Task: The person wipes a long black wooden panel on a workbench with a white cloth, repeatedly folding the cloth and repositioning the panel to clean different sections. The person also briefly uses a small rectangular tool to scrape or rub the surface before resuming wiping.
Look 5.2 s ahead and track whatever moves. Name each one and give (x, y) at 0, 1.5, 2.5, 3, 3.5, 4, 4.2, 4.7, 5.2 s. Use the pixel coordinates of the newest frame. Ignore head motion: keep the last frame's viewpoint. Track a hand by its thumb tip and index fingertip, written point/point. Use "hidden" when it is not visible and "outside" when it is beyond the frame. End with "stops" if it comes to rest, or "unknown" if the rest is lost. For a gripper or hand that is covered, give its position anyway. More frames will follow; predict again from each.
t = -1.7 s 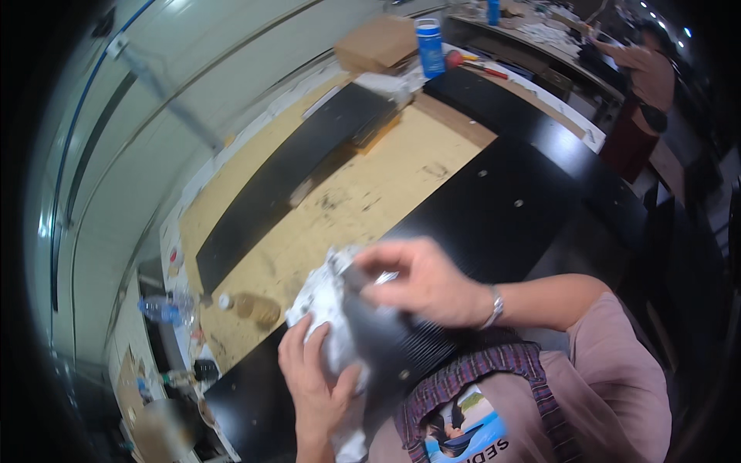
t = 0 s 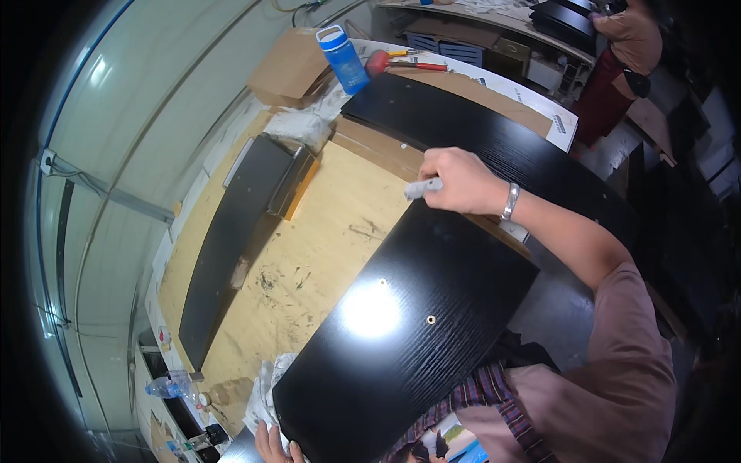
white cloth: (264, 394) (264, 393) (263, 394) (263, 393) (396, 290) (385, 417) (393, 416) (359, 415) (329, 442)
small rectangular scraping tool: (423, 188) (435, 174) (429, 171) (464, 159) (556, 193) (540, 249) (438, 356) outside outside
left hand: (294, 441)/(273, 425) (294, 439)/(273, 423) (292, 439)/(272, 423) (293, 437)/(273, 419) (440, 361)/(437, 319) (357, 388)/(342, 378) (388, 412)/(338, 388) outside outside
right hand: (429, 189)/(431, 179) (436, 178)/(431, 176) (423, 181)/(426, 171) (468, 162)/(455, 157) (559, 191)/(547, 179) (549, 260)/(535, 227) (458, 361)/(424, 340) (379, 411)/(333, 379) (337, 439)/(302, 429)

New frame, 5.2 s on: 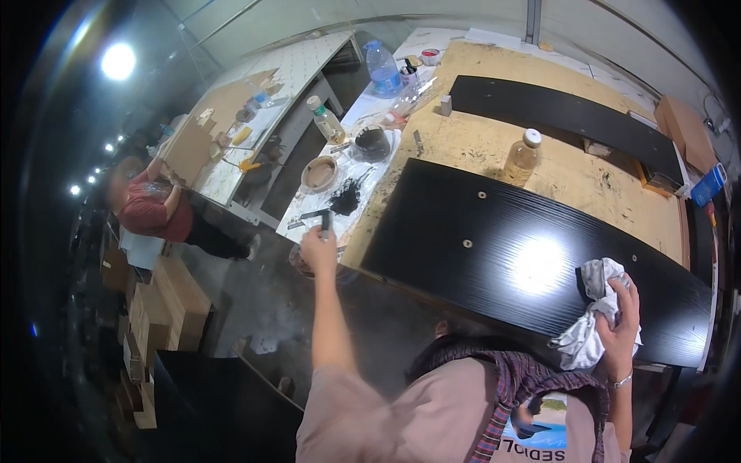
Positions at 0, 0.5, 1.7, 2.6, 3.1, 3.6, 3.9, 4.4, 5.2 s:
white cloth: (593, 313) (562, 270) (644, 316) (595, 277) (592, 282) (639, 260) (653, 334) (440, 184) (660, 320)
left hand: (329, 231)/(320, 228) (323, 225)/(312, 217) (626, 305)/(656, 276) (598, 253)/(619, 233) (586, 268)/(613, 260) (657, 249)/(662, 249) (635, 341)/(651, 347) (432, 184)/(444, 160) (641, 330)/(651, 339)
right hand: (604, 318)/(611, 282) (555, 286)/(541, 258) (655, 315)/(672, 269) (604, 354)/(615, 320) (616, 352)/(621, 336) (617, 352)/(620, 347) (610, 358)/(611, 354) (619, 354)/(623, 343) (611, 355)/(617, 347)

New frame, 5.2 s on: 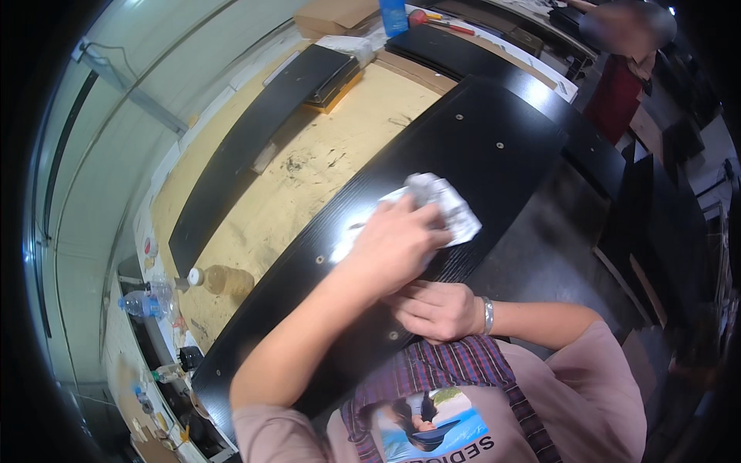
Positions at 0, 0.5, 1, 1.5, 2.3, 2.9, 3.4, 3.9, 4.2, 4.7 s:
white cloth: (428, 211) (384, 232) (317, 287) (271, 352) (226, 380) (226, 379) (222, 409) (246, 433) (262, 406) (266, 389)
white-capped bottle of yellow liquid: (222, 281) (222, 281) (222, 281) (222, 281) (222, 281) (222, 281) (222, 281) (229, 276) (203, 292) (194, 279)
left hand: (418, 251)/(443, 235) (393, 269)/(419, 250) (299, 279)/(300, 246) (249, 340)/(244, 319) (208, 387)/(199, 378) (247, 421)/(234, 411) (202, 418)/(195, 408) (225, 428)/(218, 416) (228, 382)/(225, 373) (227, 362)/(212, 343)
right hand: (413, 314)/(407, 307) (412, 318)/(405, 309) (407, 328)/(387, 312) (256, 324)/(263, 320) (175, 355)/(182, 362) (219, 321)/(212, 319) (202, 291)/(195, 288) (216, 282)/(218, 263) (203, 303)/(197, 290) (218, 334)/(214, 325)

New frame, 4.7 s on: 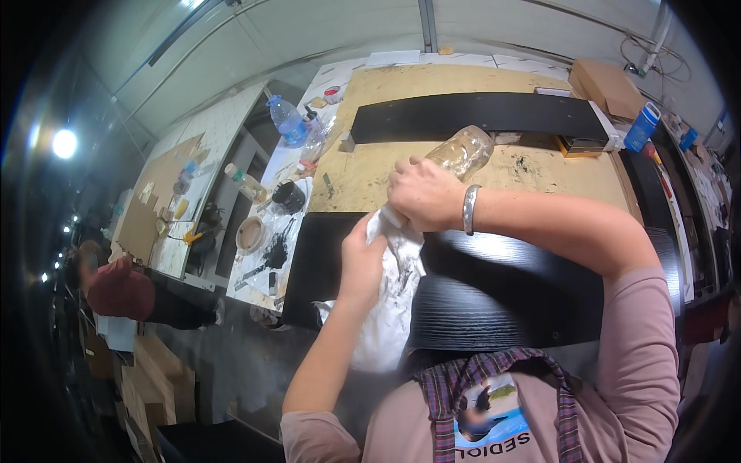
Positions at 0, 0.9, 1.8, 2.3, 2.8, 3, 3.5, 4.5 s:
white cloth: (388, 289) (358, 301) (343, 319) (365, 288) (396, 333) (388, 297) (406, 305) (474, 303)
white-capped bottle of yellow liquid: (452, 160) (426, 176) (428, 185) stops
left hand: (383, 237)/(383, 211) (336, 266)/(330, 234) (352, 319)/(367, 294) (390, 300)/(399, 272) (427, 330)/(451, 310) (398, 303)/(420, 279) (423, 304)/(449, 292) (512, 299)/(542, 287)
right hand: (406, 213)/(409, 203) (404, 171)/(410, 164) (515, 205)/(517, 203) (632, 284)/(634, 269) (629, 293)/(632, 276) (629, 293)/(633, 277) (629, 293)/(633, 275) (622, 299)/(628, 291)

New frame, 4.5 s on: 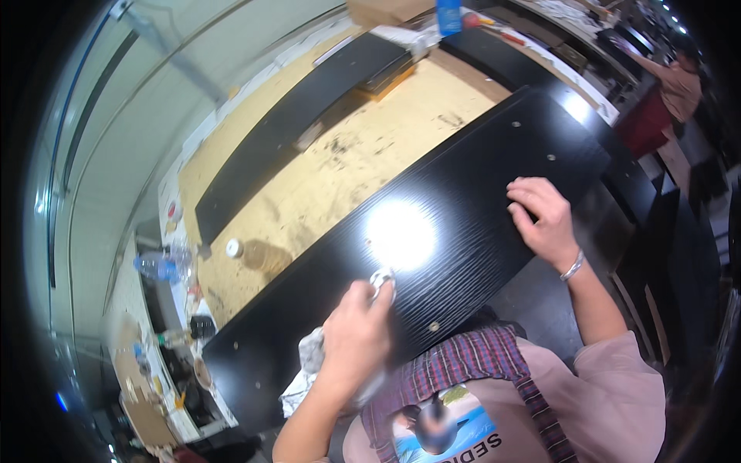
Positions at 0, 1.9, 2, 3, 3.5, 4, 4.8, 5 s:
white cloth: (330, 353) (419, 254) (408, 266) (254, 416) (260, 411) (271, 426) (251, 443) (268, 385)
long black wooden panel: (411, 260) (411, 260) (411, 260) (411, 260) (411, 260) (357, 265) (358, 245) (346, 236)
left hand: (372, 316)/(392, 285) (446, 168)/(449, 141) (431, 177)/(434, 150) (202, 390)/(197, 377) (216, 360)/(207, 348) (234, 424)/(229, 417) (214, 437)/(204, 424) (268, 394)/(258, 378)
right hand: (514, 209)/(514, 197) (507, 276)/(503, 265) (509, 276)/(504, 265) (451, 299)/(424, 280) (457, 292)/(430, 277) (459, 217)/(447, 204) (366, 178)/(379, 172) (366, 141)/(382, 136)

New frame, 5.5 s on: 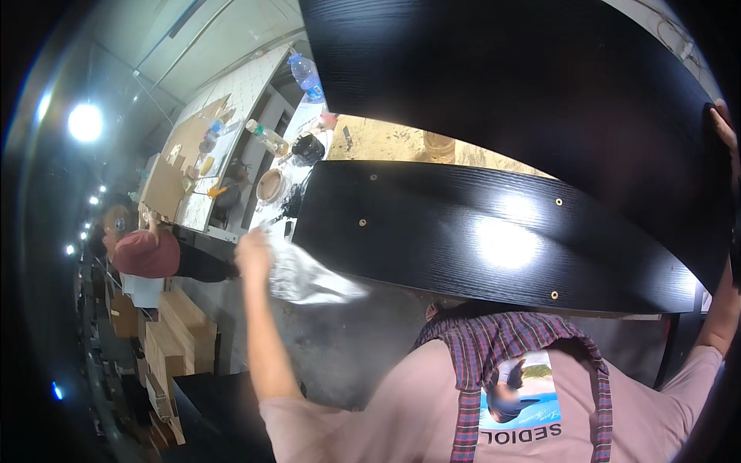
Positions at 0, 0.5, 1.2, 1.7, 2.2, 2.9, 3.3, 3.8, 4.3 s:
white cloth: (303, 273) (462, 170) (636, 364) (637, 390) (457, 228) (264, 278) (258, 298) (509, 244) (449, 227)
long black wooden panel: hidden hidden (721, 190) (722, 190) (640, 193) (498, 206) (490, 211) (489, 229) (489, 229)
left hand: (269, 224)/(271, 218) (515, 240)/(530, 223) (660, 347)/(674, 349) (648, 383)/(658, 397) (412, 234)/(422, 214) (245, 297)/(238, 287) (243, 306)/(235, 295) (495, 285)/(503, 258) (448, 257)/(455, 241)

